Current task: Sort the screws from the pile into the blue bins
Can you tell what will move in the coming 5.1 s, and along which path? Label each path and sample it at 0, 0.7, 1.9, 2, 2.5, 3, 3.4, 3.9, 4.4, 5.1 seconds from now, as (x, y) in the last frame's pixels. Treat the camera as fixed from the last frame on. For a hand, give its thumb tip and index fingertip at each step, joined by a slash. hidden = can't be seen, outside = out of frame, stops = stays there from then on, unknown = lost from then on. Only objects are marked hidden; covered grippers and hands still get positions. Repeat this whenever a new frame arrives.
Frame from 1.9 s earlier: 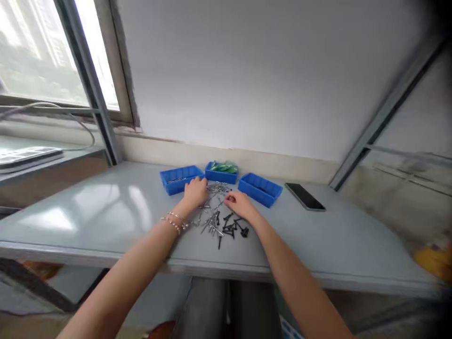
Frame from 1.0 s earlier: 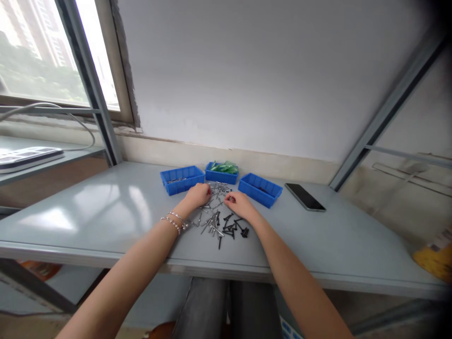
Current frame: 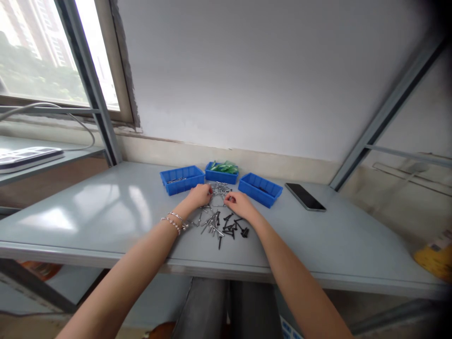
silver screw: hidden (214, 192) (225, 194) (224, 194) (226, 194) (226, 193) (226, 193) (226, 192) (226, 193) (214, 178)
left hand: (209, 196)/(211, 194) (211, 192)/(213, 192) (221, 197)/(223, 196) (222, 198)/(223, 197) (225, 197)/(224, 197) (224, 197)/(223, 196) (225, 198)/(224, 196) (225, 197)/(224, 197) (225, 198)/(223, 197) (215, 180)/(213, 178)
right hand: (226, 202)/(224, 203) (226, 199)/(225, 201) (226, 196)/(225, 201) (226, 197)/(226, 201) (227, 196)/(226, 200) (226, 194)/(226, 200) (228, 194)/(227, 200) (227, 194)/(225, 199) (227, 195)/(225, 199) (229, 191)/(227, 193)

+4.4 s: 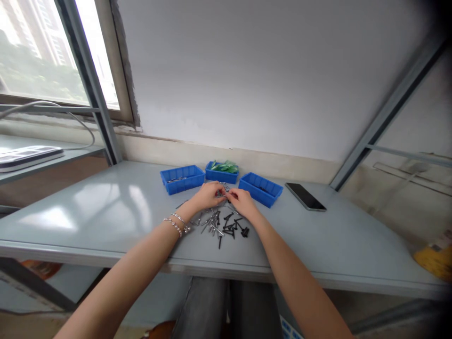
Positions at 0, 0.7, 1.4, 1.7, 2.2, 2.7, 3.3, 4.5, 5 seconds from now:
silver screw: (226, 192) (214, 178) hidden hidden hidden hidden hidden hidden hidden
left hand: (225, 198)/(224, 197) (215, 179)/(213, 178) (183, 172)/(181, 174) (184, 174)/(182, 174) (192, 170)/(192, 166) (217, 201)/(219, 196) (213, 194)/(217, 190) (218, 199)/(218, 199) (219, 196)/(219, 196)

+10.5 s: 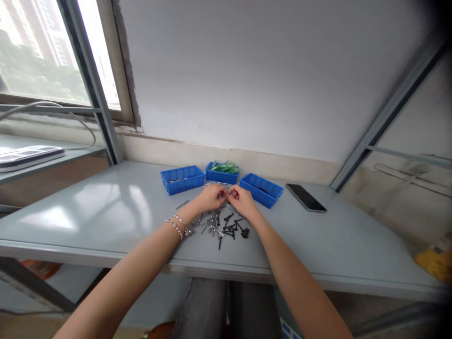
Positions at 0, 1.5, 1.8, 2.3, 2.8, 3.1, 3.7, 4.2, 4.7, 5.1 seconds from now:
silver screw: (227, 191) (227, 190) (227, 190) (209, 175) hidden hidden hidden hidden hidden hidden
left hand: (225, 198)/(225, 198) (226, 198)/(226, 197) (226, 196)/(227, 197) (210, 177)/(209, 177) (190, 173)/(189, 172) (191, 175)/(189, 176) (198, 175)/(199, 173) (215, 197)/(215, 193) (210, 198)/(213, 199) (215, 194)/(218, 194)

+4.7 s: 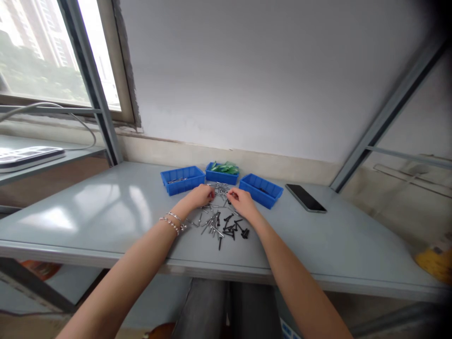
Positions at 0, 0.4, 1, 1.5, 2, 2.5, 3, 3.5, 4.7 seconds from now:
silver screw: (214, 192) (218, 190) (227, 189) stops
left hand: (210, 199)/(213, 199) (215, 195)/(218, 194) (225, 198)/(228, 193) (227, 198)/(230, 193) (228, 198)/(230, 193) (228, 198)/(227, 198) (227, 196)/(225, 196) stops

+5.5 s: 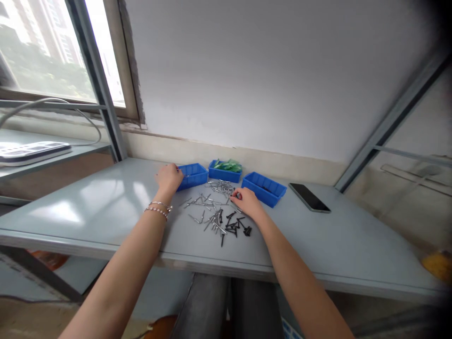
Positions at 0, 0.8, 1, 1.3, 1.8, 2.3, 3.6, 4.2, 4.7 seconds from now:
silver screw: hidden hidden hidden hidden hidden (236, 190) (234, 187) (232, 187) (228, 184)
left hand: (180, 170)/(178, 170) (185, 171)/(181, 175) (186, 172)/(182, 175) (186, 172)/(183, 175) (186, 172)/(183, 174) (225, 188)/(225, 183) (228, 191)/(227, 192) (228, 190)/(229, 193) (225, 181)/(224, 184)
right hand: (231, 198)/(232, 198) (232, 201)/(232, 200) (232, 203)/(231, 203) (232, 202)/(234, 203) (233, 203)/(234, 205) (237, 191)/(235, 192) (235, 185)/(236, 195) (232, 187)/(235, 197) (230, 188)/(233, 190)

